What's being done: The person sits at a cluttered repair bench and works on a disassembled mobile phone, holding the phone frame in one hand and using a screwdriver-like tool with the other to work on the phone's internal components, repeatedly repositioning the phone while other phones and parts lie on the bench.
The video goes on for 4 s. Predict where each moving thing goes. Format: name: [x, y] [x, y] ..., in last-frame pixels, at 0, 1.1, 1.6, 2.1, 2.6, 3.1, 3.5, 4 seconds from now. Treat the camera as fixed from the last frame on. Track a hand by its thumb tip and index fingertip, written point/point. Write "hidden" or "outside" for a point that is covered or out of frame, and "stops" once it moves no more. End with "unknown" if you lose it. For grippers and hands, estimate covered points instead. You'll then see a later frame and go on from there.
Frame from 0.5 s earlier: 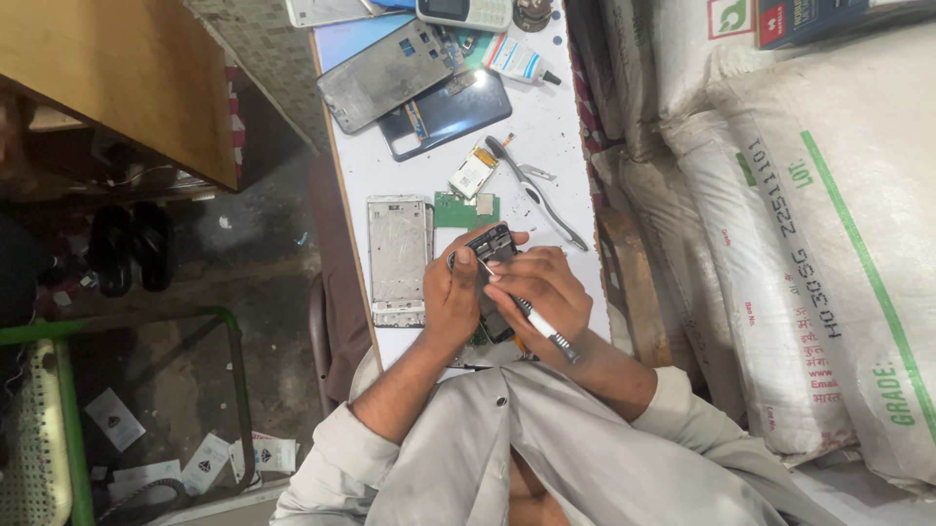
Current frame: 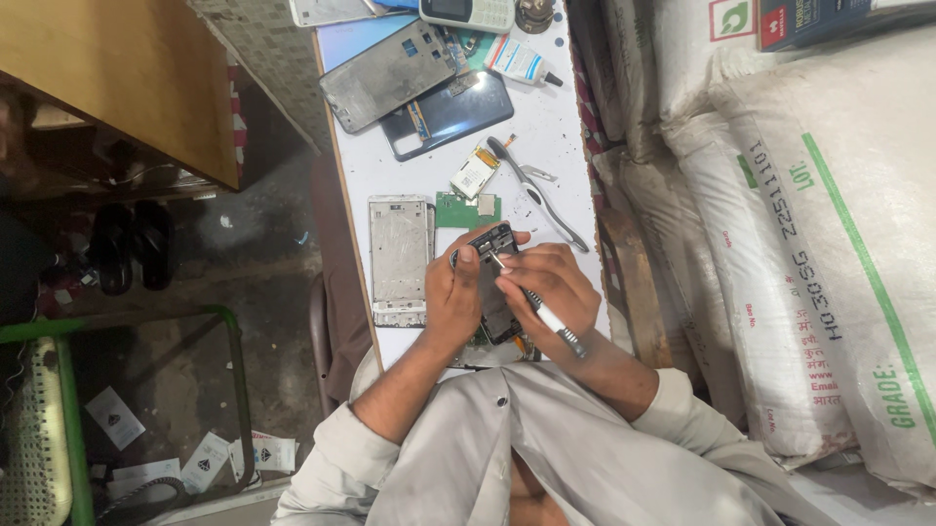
white and black screwdriver tool: [541, 308] [546, 314] [552, 314] [559, 300] [560, 309] stops
left hand: [465, 248]/[502, 229] [473, 247]/[509, 228] [460, 259]/[511, 229] [462, 256]/[510, 213] [476, 252]/[509, 222] [484, 247]/[505, 224] stops
right hand: [496, 278]/[507, 271] [503, 283]/[517, 274] [506, 281]/[519, 273] [513, 271]/[525, 264] stops

